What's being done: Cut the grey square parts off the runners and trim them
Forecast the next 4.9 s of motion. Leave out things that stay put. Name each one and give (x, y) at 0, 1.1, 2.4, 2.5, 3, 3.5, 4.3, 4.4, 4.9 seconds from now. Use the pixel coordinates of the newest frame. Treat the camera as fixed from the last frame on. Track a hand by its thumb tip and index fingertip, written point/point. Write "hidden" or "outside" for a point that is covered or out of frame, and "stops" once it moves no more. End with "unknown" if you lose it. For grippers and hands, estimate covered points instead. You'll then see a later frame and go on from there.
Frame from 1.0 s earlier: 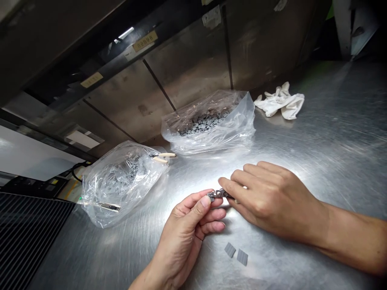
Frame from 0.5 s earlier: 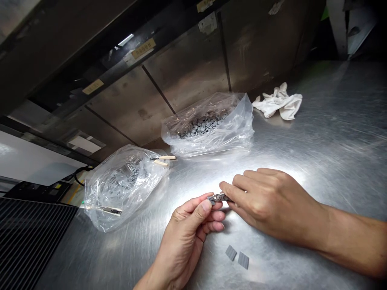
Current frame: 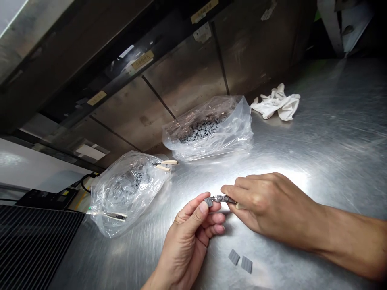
small metal cutting nippers: (225, 198) (223, 206) (226, 202) (226, 202) (226, 204) (227, 200) (235, 255) (235, 254) (233, 205)
grey square plastic part: (209, 202) (209, 204) (209, 202) (209, 202) (209, 202) (210, 202) (207, 204) (207, 204) (213, 223)
grey square plastic part: (234, 257) (234, 257) (234, 257) (234, 257) (234, 257) (234, 257) (223, 230) (222, 226) (215, 210)
left hand: (209, 202)/(208, 195) (211, 204)/(208, 198) (210, 202)/(209, 196) (211, 202)/(209, 196) (211, 202)/(208, 197) (211, 202)/(210, 197) (208, 203)/(211, 197) (207, 204)/(210, 197) (213, 209)/(224, 218)
right hand: (231, 201)/(234, 204) (232, 204)/(235, 209) (234, 200)/(237, 207) (234, 201)/(237, 207) (236, 202)/(239, 208) (235, 200)/(237, 206) (237, 261)/(237, 260) (235, 260)/(237, 260) (223, 212)/(222, 214)

